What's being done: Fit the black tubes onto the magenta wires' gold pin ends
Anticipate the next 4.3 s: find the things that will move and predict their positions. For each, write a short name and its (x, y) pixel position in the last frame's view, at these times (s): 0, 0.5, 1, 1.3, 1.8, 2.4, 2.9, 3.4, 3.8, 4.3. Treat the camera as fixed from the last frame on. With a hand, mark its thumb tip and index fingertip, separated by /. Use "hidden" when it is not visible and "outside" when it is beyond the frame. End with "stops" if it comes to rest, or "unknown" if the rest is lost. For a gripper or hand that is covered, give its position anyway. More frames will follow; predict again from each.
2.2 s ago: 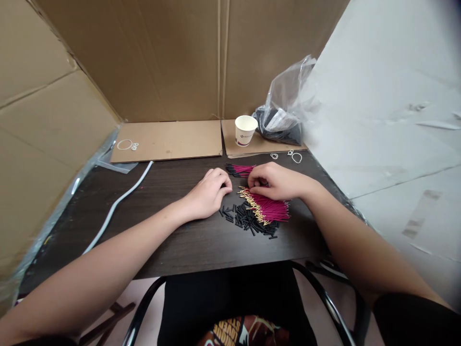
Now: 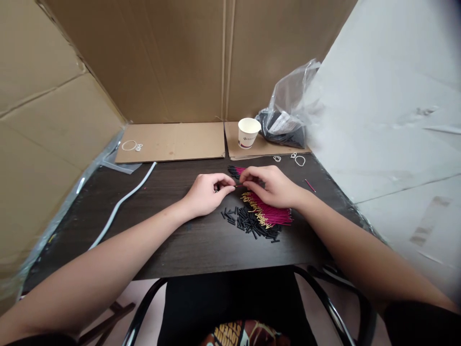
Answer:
magenta wire with gold pin: hidden hidden hidden hidden hidden hidden (251, 194) (248, 183) (245, 176) (243, 180)
small black tube: hidden hidden hidden hidden hidden hidden hidden (236, 206) (235, 186) (237, 181)
left hand: (235, 188)/(236, 188) (235, 189)/(236, 188) (235, 189)/(237, 188) (235, 189)/(237, 189) (235, 192)/(235, 189) (240, 199)/(242, 196) (239, 212)/(234, 206) (237, 206)/(233, 208) (235, 187)/(232, 192) (235, 185)/(238, 183)
right hand: (247, 183)/(243, 186) (245, 183)/(242, 186) (246, 183)/(243, 186) (246, 184)/(242, 186) (253, 182)/(250, 182) (254, 195)/(259, 194) (257, 193)/(258, 197) (252, 181)/(250, 184) (251, 178)/(246, 178) (247, 180)/(249, 183)

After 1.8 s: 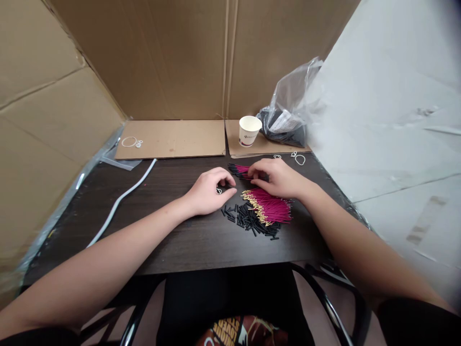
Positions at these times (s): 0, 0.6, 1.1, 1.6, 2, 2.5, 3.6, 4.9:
magenta wire with gold pin: hidden hidden (251, 192) (248, 180) (246, 174) (244, 178) (241, 185) (246, 179)
small black tube: hidden hidden hidden (236, 204) (235, 184) (237, 179) (238, 185) (239, 178)
left hand: (235, 190)/(235, 187) (239, 197)/(242, 194) (238, 210)/(234, 204) (237, 204)/(232, 205) (235, 185)/(232, 190) (235, 182)/(238, 181) (237, 186)/(239, 189) (233, 183)/(234, 176)
right hand: (253, 180)/(250, 180) (254, 193)/(259, 192) (256, 191)/(258, 195) (252, 179)/(250, 182) (251, 176)/(246, 176) (247, 178)/(249, 181) (245, 183)/(246, 187) (248, 180)/(248, 181)

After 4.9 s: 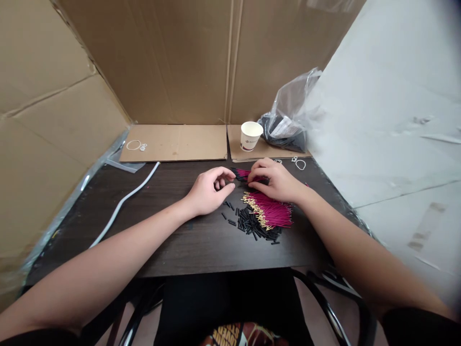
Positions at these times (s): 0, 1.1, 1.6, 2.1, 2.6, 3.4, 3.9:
left hand: (234, 186)/(235, 180) (234, 192)/(231, 164) (233, 190)/(234, 166) (233, 189)/(232, 170) stops
right hand: (249, 184)/(249, 185) (252, 183)/(245, 168) (249, 174)/(246, 175) (253, 175)/(250, 172) (253, 176)/(254, 171) (256, 174)/(255, 172) (252, 175)/(252, 171)

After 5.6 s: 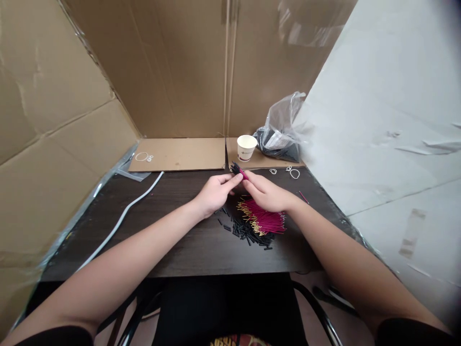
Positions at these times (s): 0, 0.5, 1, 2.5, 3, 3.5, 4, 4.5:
white paper cup: (246, 148) (246, 148) (244, 151) (223, 164) (227, 170) (236, 175) (229, 166) (235, 169)
bunch of magenta wires with black tubes: (241, 173) (253, 162) (263, 155) (228, 169) (233, 176) (233, 175) (234, 173) (236, 177)
left hand: (242, 176)/(245, 181) (239, 168)/(228, 153) (244, 163)/(246, 144) (225, 174)/(220, 157) (224, 179)/(226, 162) (233, 184)/(239, 166) (230, 175)/(227, 159) (227, 174)/(238, 160)
right hand: (241, 181)/(239, 187) (248, 169)/(252, 174) (259, 165)/(262, 170) (253, 183)/(254, 185) (257, 181)/(258, 183) (246, 177)/(246, 177) (254, 174)/(247, 154) (233, 185)/(241, 156)

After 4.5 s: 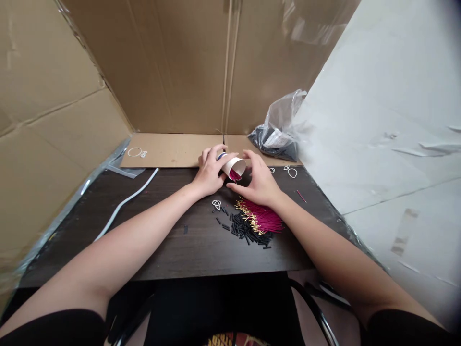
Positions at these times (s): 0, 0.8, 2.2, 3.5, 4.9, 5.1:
white paper cup: (234, 166) (253, 155) stops
bunch of magenta wires with black tubes: (235, 175) (255, 164) stops
magenta wire with gold pin: hidden hidden (243, 191) (239, 180) stops
small black tube: hidden hidden (231, 195) (235, 180) stops
left hand: (225, 172)/(236, 157) (226, 175)/(226, 162) (231, 198)/(229, 198) (233, 181)/(236, 181) stops
right hand: (231, 183)/(240, 153) (246, 166)/(258, 149) (247, 190)/(248, 194) (242, 181)/(240, 183) (239, 184)/(237, 182) (241, 184)/(240, 185)

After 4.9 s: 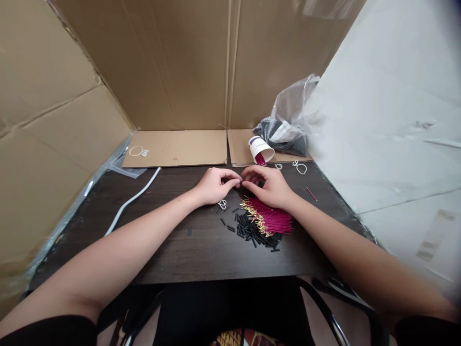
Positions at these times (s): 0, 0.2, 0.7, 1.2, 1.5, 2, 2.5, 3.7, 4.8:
magenta wire with gold pin: hidden hidden hidden (251, 199) (250, 191) (246, 177) (245, 179) (243, 182) (242, 184)
small black tube: hidden hidden hidden (238, 202) (237, 199) (238, 177) (240, 180) (241, 182) (241, 184)
left hand: (239, 180)/(242, 183) (240, 180)/(242, 181) (243, 209)/(235, 201) (238, 204)/(234, 204) (238, 201)/(232, 203) (237, 177)/(238, 176) (239, 180)/(238, 175) (240, 183)/(239, 176) (241, 184)/(239, 177)
right hand: (245, 183)/(242, 180) (247, 182)/(245, 184) (252, 184)/(257, 183) (257, 199)/(260, 204) (255, 193)/(257, 197) (250, 179)/(247, 181) (250, 180)/(248, 183) (247, 181)/(245, 187) (245, 183)/(244, 187)

